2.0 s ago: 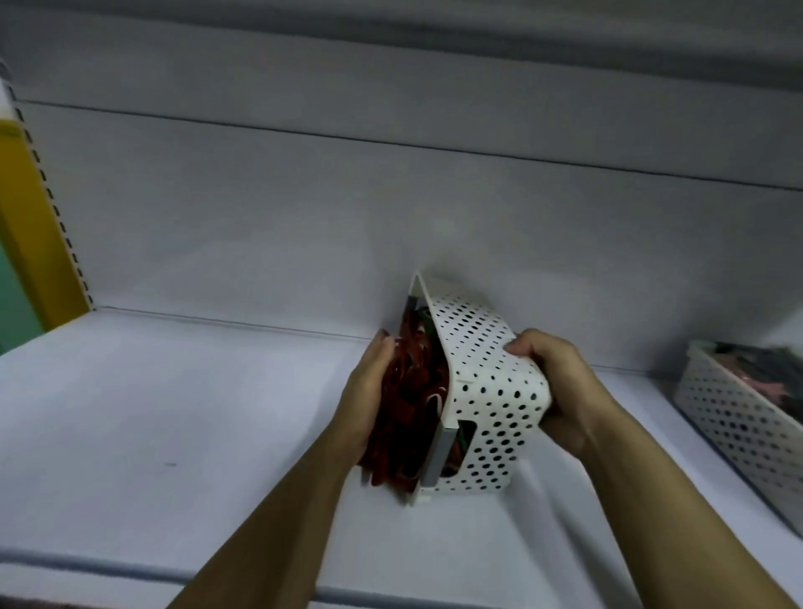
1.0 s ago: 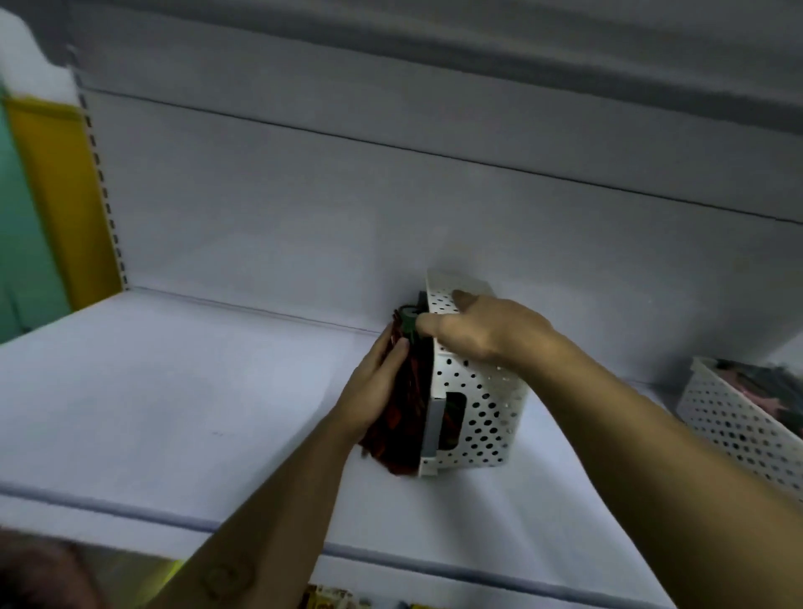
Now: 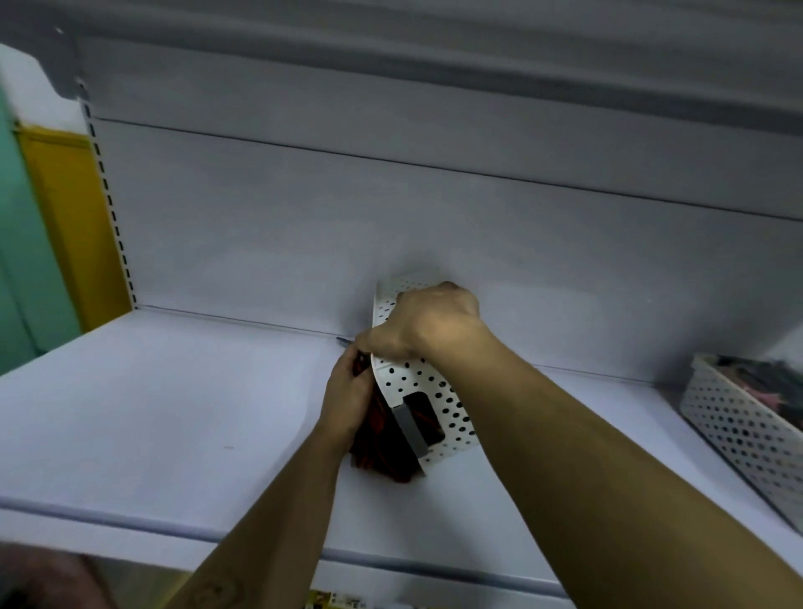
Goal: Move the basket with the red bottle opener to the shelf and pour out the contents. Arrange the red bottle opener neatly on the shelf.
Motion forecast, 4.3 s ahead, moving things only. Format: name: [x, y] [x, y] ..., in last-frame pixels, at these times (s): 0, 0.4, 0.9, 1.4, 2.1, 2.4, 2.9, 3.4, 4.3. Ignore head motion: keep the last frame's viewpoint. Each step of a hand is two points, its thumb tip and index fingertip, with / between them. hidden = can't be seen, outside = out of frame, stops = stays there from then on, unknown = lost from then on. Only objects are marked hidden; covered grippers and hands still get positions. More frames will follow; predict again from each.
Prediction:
white perforated basket with grey handles: [424, 379] [450, 378] [434, 376] [493, 363] [557, 344] [561, 354] [638, 403] [756, 442] outside
white basket of packaged goods: [750, 424] [750, 424] [750, 424] [750, 424] [750, 424] [750, 424] [750, 424] outside outside
pile of red, green and black bottle openers: [383, 429] [392, 416] [391, 423] [416, 416] [459, 421] stops
left hand: [393, 359]/[392, 347] [398, 361]/[391, 334] [395, 369]/[387, 337] [399, 366]/[379, 332] [396, 364]/[369, 346] [399, 361]/[371, 341] [614, 454]/[596, 444] [704, 458]/[710, 455] [768, 498]/[789, 500]
right hand: [363, 337]/[404, 338] [376, 331]/[420, 310] [368, 348]/[410, 310] [431, 336]/[462, 290] [512, 315]/[534, 253] [566, 306]/[579, 267] [700, 357]/[651, 379] outside outside

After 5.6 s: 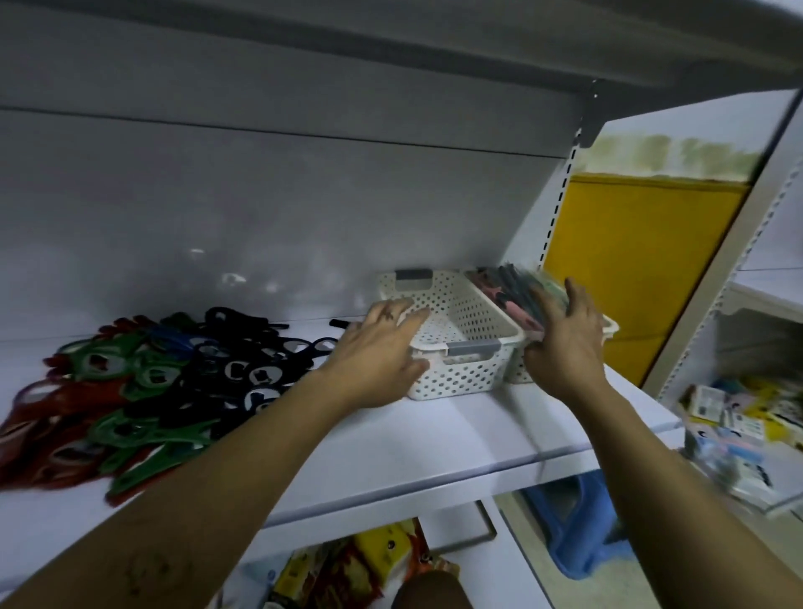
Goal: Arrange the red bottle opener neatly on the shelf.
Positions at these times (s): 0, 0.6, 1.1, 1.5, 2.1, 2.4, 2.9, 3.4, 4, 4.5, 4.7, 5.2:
white perforated basket with grey handles: [447, 331] [399, 322] stops
white basket of packaged goods: [533, 314] [500, 326] hidden hidden hidden hidden hidden hidden hidden hidden hidden hidden
green bottle opener: [100, 362] [100, 362] [100, 362] [100, 362] [100, 362] [100, 362] [97, 370] [78, 327] [47, 323] [58, 333] [47, 336] [21, 345]
green bottle opener: hidden hidden hidden hidden hidden hidden hidden hidden [57, 348] [70, 353] [53, 358] [33, 349]
left hand: [428, 357]/[427, 303] [125, 415]/[127, 358] [74, 422]/[91, 384] [70, 409]/[90, 383] [61, 413]/[73, 393] [39, 403]/[46, 395] [51, 408]/[60, 396] [19, 361]/[19, 339] [43, 325]/[52, 323] [95, 354]/[76, 325] [52, 340]/[66, 339] [56, 348]/[67, 361]
right hand: [528, 343]/[532, 279] [182, 420]/[188, 370] [155, 403]/[145, 375] [163, 377]/[158, 352] [119, 377]/[112, 371] [116, 386]/[112, 350] [121, 394]/[77, 356] [83, 325]/[92, 317] [139, 333]/[119, 329] [137, 360]/[137, 337] [116, 375]/[112, 339] [60, 407]/[59, 381]

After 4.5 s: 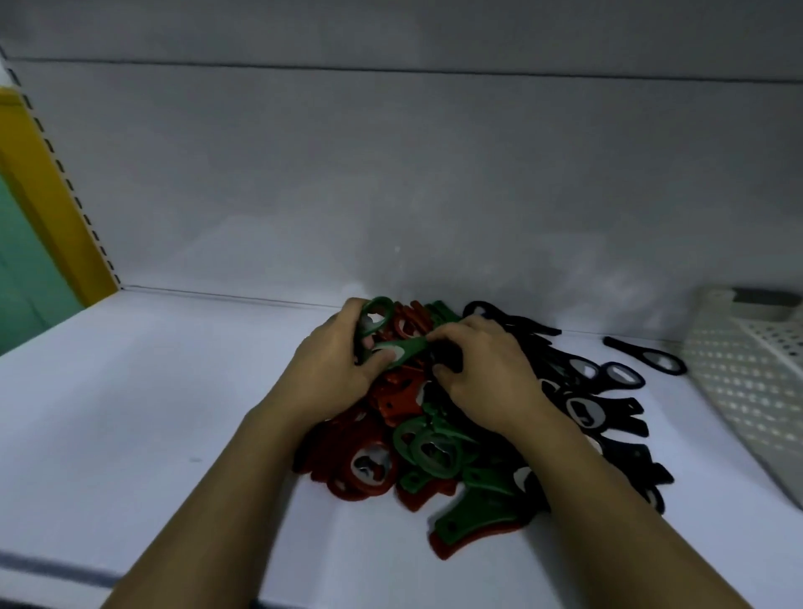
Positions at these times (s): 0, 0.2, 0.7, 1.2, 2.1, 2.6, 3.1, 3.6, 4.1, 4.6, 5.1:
green bottle opener: [375, 319] [371, 324] [350, 329] [348, 345] [344, 379] stops
green bottle opener: [401, 352] [393, 356] [384, 346] [395, 342] stops
stack of red bottle openers: hidden hidden hidden [396, 308] [321, 312] [339, 313] [385, 329] [379, 346] [380, 340] [368, 331] [379, 340]
left hand: [399, 347]/[383, 311] [371, 326]/[376, 324] [372, 335]/[374, 348] [387, 324]/[395, 329] [316, 308]/[329, 305] [332, 313]/[344, 294] [337, 292]/[390, 304] [396, 333]/[379, 307] [385, 319]/[372, 303] [378, 310]/[364, 294] [366, 314]/[373, 303]
right hand: [431, 360]/[427, 331] [414, 373]/[409, 330] [379, 405]/[371, 371] [437, 314]/[441, 313] [358, 423]/[374, 351] [442, 323]/[441, 323] [436, 316]/[425, 313] [415, 321]/[404, 316] [434, 325]/[422, 318] [414, 343]/[391, 346] [433, 328]/[423, 326]

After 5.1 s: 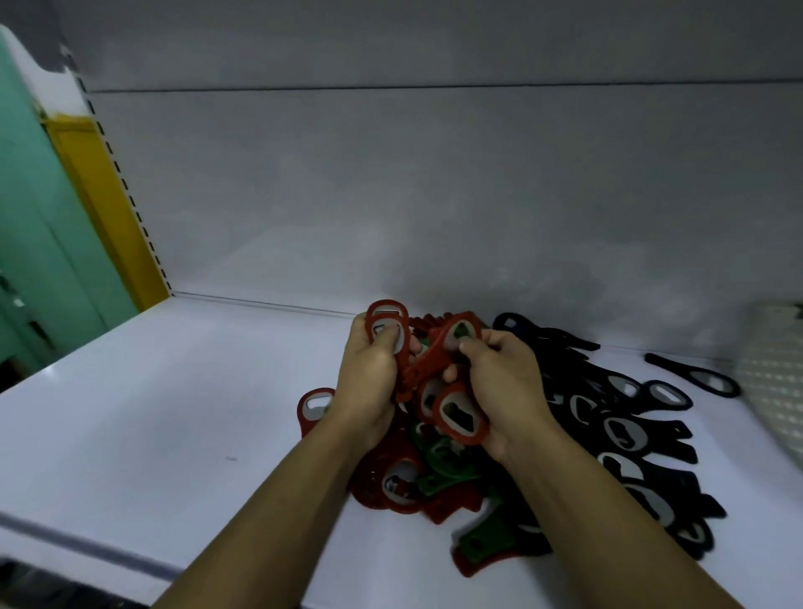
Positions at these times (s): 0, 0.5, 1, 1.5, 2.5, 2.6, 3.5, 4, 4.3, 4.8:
stack of red bottle openers: [408, 349] [410, 355] [432, 357] [464, 392] [418, 376] [423, 375] [382, 340] [313, 397] [310, 427] [305, 418]
left hand: [395, 323]/[402, 312] [421, 316]/[444, 332] [417, 314]/[458, 337] [492, 380]/[501, 385] [446, 346]/[459, 331] [453, 364]/[465, 334] [390, 298]/[412, 333] [280, 336]/[344, 396] [267, 376]/[337, 421] [262, 366]/[342, 409]
right hand: [461, 338]/[452, 335] [432, 336]/[428, 337] [449, 330]/[452, 324] [544, 280]/[526, 304] [393, 462]/[414, 294] [397, 449]/[401, 305] [419, 381]/[428, 311] [357, 438]/[348, 391] [374, 424]/[357, 401] [328, 421]/[322, 410]

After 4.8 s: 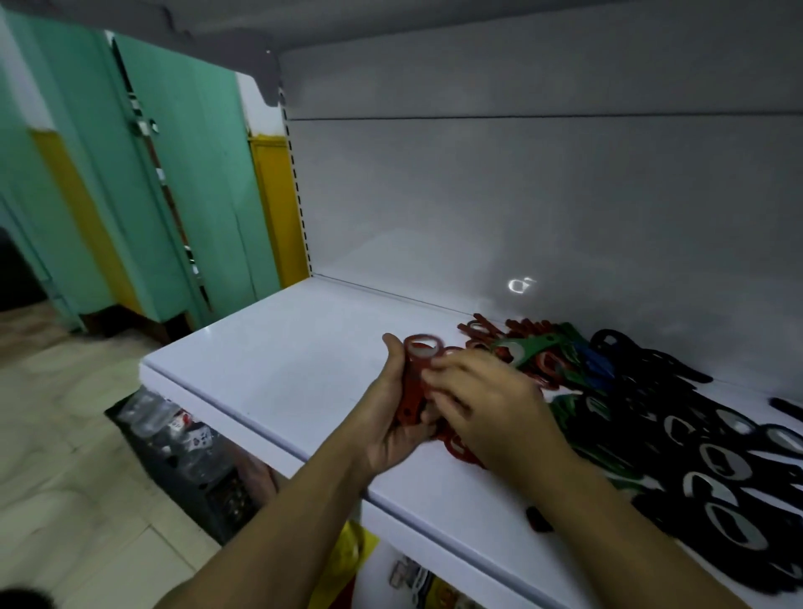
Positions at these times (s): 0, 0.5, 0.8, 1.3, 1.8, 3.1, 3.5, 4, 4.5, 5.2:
stack of red bottle openers: [418, 374] [431, 383] [443, 394] [458, 384] [453, 377] [423, 350] [312, 319] [319, 292] [326, 283] [328, 281]
left hand: [390, 331]/[446, 376] [410, 335]/[455, 390] [446, 341]/[475, 355] [520, 374]/[506, 363] [480, 409]/[487, 399] [393, 368]/[388, 364] [293, 335]/[287, 330] [303, 296]/[291, 287] [323, 289]/[300, 275] [328, 282]/[310, 275]
right hand: [438, 377]/[433, 370] [402, 457]/[436, 327] [420, 440]/[435, 331] [434, 443]/[465, 316] [473, 364]/[458, 342] [441, 329]/[427, 348] [318, 358]/[328, 363] [313, 332]/[337, 317] [314, 330]/[338, 313] [317, 335]/[340, 311]

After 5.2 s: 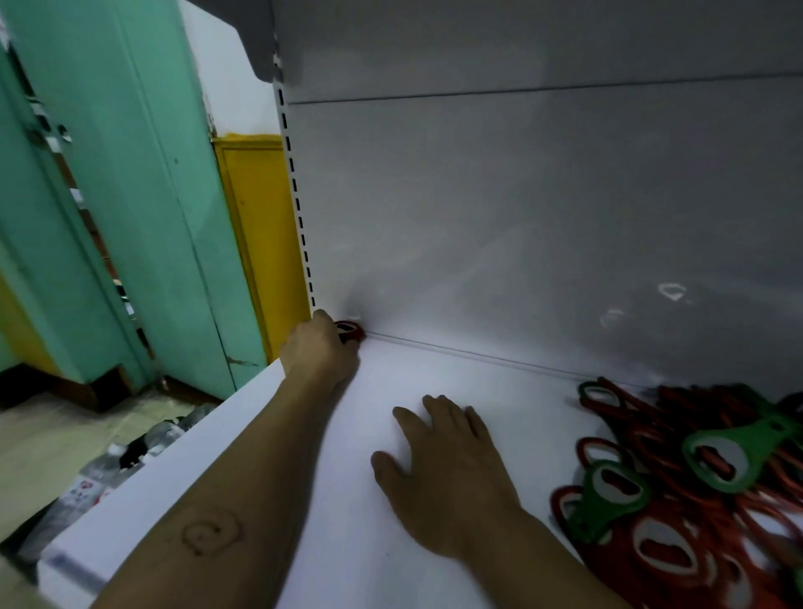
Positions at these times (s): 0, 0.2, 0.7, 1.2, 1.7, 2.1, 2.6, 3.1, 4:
green bottle opener: [609, 497] [609, 497] [609, 497] [609, 497] [609, 497] [609, 497] [609, 497] [617, 501] [664, 394]
stack of red bottle openers: [348, 334] [352, 335] [359, 340] [359, 341] [362, 342] [355, 348] stops
left hand: [353, 339]/[325, 329] [355, 340]/[330, 331] [364, 357]/[332, 354] [350, 342]/[323, 364] [375, 350]/[349, 319] [543, 462]/[516, 403] outside/[615, 494] [651, 590]/[642, 584] [686, 407]/[687, 413]
right hand: [379, 446]/[398, 392] [380, 446]/[397, 394] [378, 447]/[395, 399] [375, 446]/[394, 400] [400, 427]/[431, 368] [581, 459]/[570, 384] outside/[745, 566] outside/[657, 572] outside

